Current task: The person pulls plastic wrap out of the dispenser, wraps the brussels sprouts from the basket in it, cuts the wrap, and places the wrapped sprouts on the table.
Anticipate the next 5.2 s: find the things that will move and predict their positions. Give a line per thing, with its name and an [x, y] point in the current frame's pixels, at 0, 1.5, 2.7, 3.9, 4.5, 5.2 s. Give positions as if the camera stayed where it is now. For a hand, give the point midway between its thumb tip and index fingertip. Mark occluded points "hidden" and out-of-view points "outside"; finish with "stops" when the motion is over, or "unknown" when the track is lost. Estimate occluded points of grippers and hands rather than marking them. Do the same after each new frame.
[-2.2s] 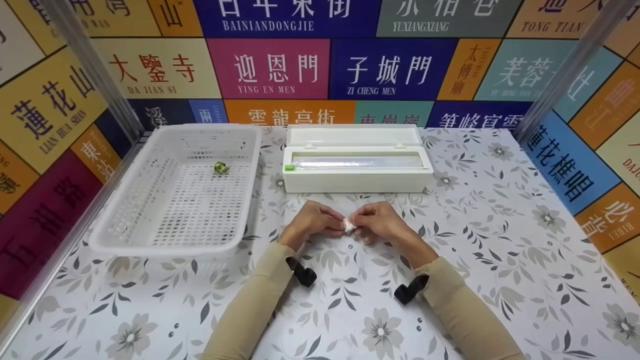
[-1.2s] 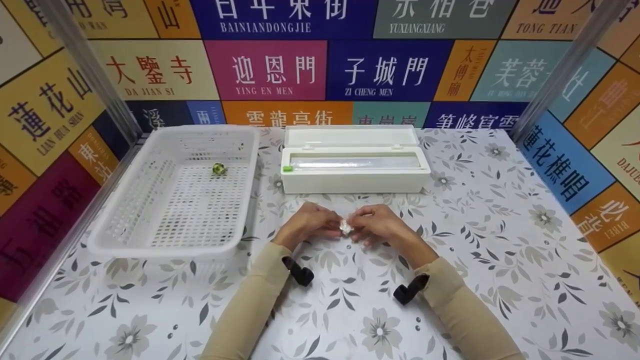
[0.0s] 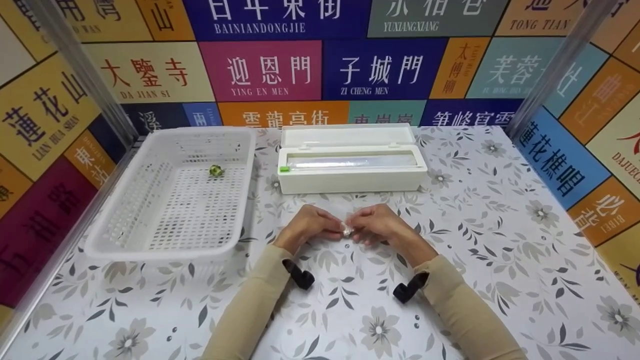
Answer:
plastic-wrapped brussels sprout: [347, 230] [361, 205] [432, 201] [468, 220] [465, 221] [462, 223]
left hand: [349, 221] [365, 196] [434, 198] [471, 219] [467, 221] [464, 221]
right hand: [353, 218] [373, 203] [440, 195] [477, 217] stops

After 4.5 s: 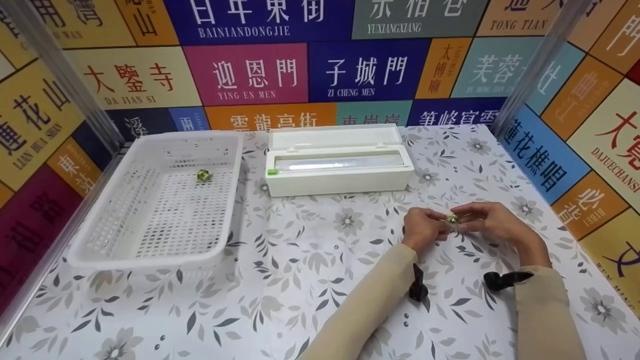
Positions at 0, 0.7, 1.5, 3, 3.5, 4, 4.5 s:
left hand: [454, 218] [450, 218] [410, 208] [297, 148] [294, 160] stops
right hand: [462, 216] [460, 215] [447, 201] [403, 151] [396, 151] stops

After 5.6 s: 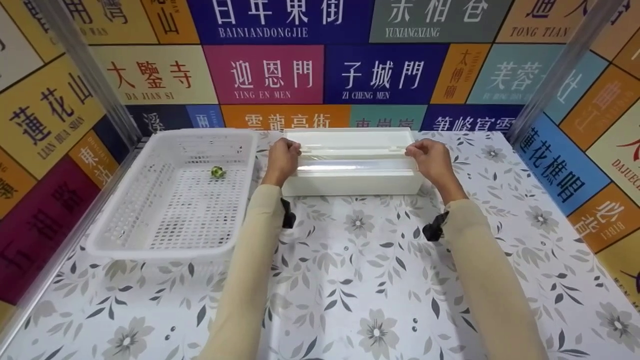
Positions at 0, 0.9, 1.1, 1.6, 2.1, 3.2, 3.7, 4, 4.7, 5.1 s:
clear plastic wrap sheet: [353, 157] [354, 154] [354, 152] [355, 146] [355, 139] [359, 119] [359, 117] [360, 120] [362, 147] [359, 163]
left hand: [304, 142] [304, 130] [303, 127] [303, 120] [301, 108] [301, 74] [299, 68] [299, 76] [299, 125] [296, 155]
right hand: [414, 145] [417, 138] [419, 135] [423, 125] [428, 114] [445, 78] [451, 69] [452, 76] [455, 123] [447, 157]

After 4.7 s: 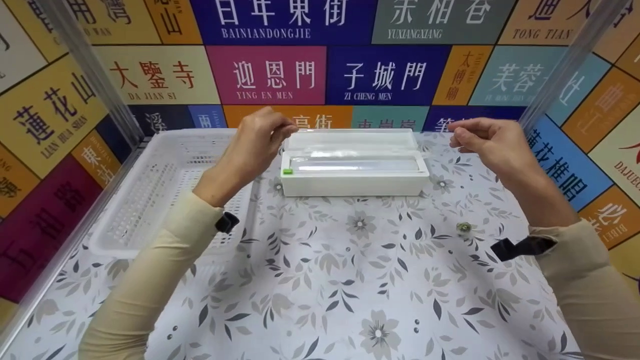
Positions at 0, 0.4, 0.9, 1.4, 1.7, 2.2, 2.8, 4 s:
clear plastic wrap sheet: [364, 148] [361, 164] [365, 182] [362, 200] [360, 203] [360, 208] [359, 211] [357, 214]
left hand: [302, 126] [298, 156] [307, 189] [309, 218] [306, 224] [301, 230] [303, 247] [304, 249]
right hand: [457, 125] [449, 159] [458, 187] [452, 209] [442, 215] [437, 225] [430, 240] [424, 241]

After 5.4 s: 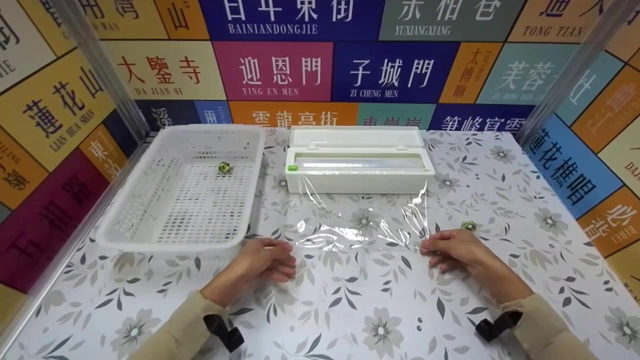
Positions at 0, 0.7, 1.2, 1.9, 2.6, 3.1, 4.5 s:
left hand: [298, 243] [292, 197] [264, 158] [243, 116] [205, 129] [216, 149] [233, 158]

